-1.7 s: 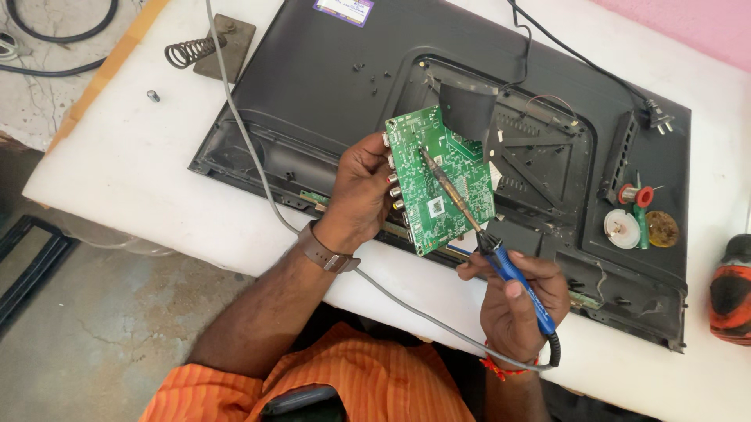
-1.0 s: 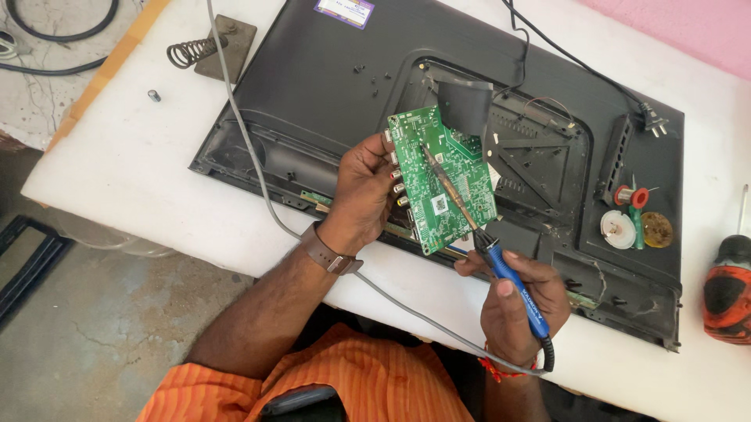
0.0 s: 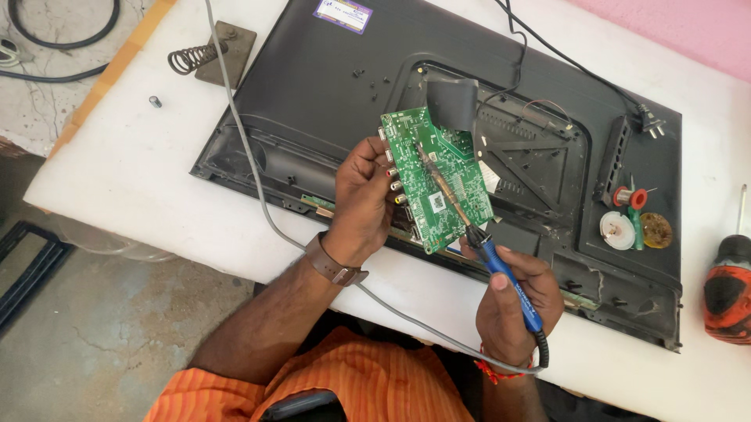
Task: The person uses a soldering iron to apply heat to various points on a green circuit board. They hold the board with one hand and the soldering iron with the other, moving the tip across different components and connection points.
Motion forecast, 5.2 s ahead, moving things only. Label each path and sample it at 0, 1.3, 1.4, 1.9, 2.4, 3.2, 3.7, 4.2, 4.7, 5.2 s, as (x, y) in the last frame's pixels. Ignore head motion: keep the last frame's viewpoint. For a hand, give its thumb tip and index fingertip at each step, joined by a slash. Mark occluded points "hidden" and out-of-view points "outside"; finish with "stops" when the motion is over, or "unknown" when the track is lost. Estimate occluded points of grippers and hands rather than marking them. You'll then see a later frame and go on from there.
blue-handled soldering iron: (482, 243) (489, 232) stops
left hand: (395, 155)/(398, 148) (386, 150)/(404, 145) (386, 151)/(403, 146) (388, 152)/(402, 149) (386, 149)/(403, 147) (386, 145)/(400, 146) (392, 152)/(404, 139) (396, 163)/(401, 138) (392, 160)/(404, 137) (395, 162)/(403, 130)
right hand: (499, 275)/(504, 251) (521, 262)/(510, 238) (518, 262)/(508, 241) (515, 263)/(509, 242) (516, 260)/(511, 237) (510, 256)/(506, 230) (511, 255)/(506, 231) (512, 260)/(508, 235) (510, 259)/(506, 235) (517, 259)/(509, 236)

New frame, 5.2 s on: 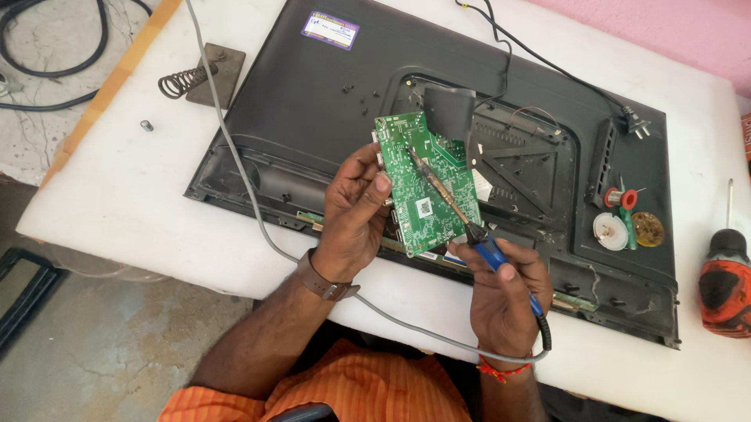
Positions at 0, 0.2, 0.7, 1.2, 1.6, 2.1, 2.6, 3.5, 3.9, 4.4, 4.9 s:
green circuit board: (428, 182) (430, 183) (452, 195) (575, 224) (592, 231) (597, 236) (595, 240) (601, 241) (601, 241) stops
blue-handled soldering iron: (479, 237) (484, 241) (531, 258) (691, 266) (699, 260) (701, 267) (686, 266) (689, 265) (693, 264) (687, 265) (684, 265)
left hand: (383, 177)/(390, 144) (388, 184)/(396, 142) (423, 206)/(417, 144) (580, 306)/(569, 203) (605, 308)/(624, 229) (601, 258)/(607, 247) (573, 257)/(601, 249) (598, 255)/(617, 245) (602, 255)/(613, 246) (598, 253)/(601, 247) (596, 265)/(604, 254)
right hand: (507, 267)/(499, 245) (515, 275)/(504, 248) (562, 321)/(560, 287) (590, 302)/(655, 315) (614, 282)/(678, 301) (610, 287)/(679, 304) (604, 285)/(671, 303) (600, 284)/(668, 303) (603, 284)/(672, 303) (598, 283)/(666, 302) (593, 285)/(664, 302)

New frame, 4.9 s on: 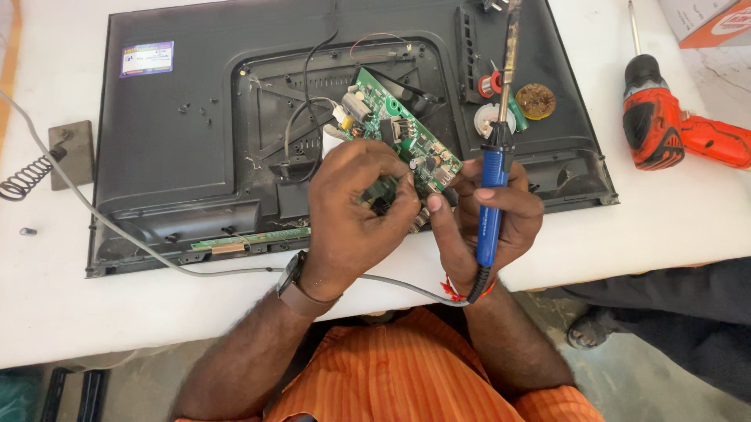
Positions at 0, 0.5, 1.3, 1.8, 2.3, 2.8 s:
green circuit board: (399, 152) (399, 152) (386, 155) (361, 165) (279, 206) (252, 210)
blue-handled soldering iron: (498, 141) (501, 144) (485, 151) (458, 167) (300, 188) (366, 248)
left hand: (407, 185)/(401, 173) (407, 180)/(400, 171) (396, 184)/(385, 178) (369, 193)/(359, 191) (274, 214)/(273, 203) (220, 230)/(223, 200)
right hand: (433, 200)/(487, 190) (435, 201)/(485, 194) (418, 205)/(467, 199) (392, 226)/(442, 219) (270, 268)/(296, 257) (431, 313)/(390, 292)

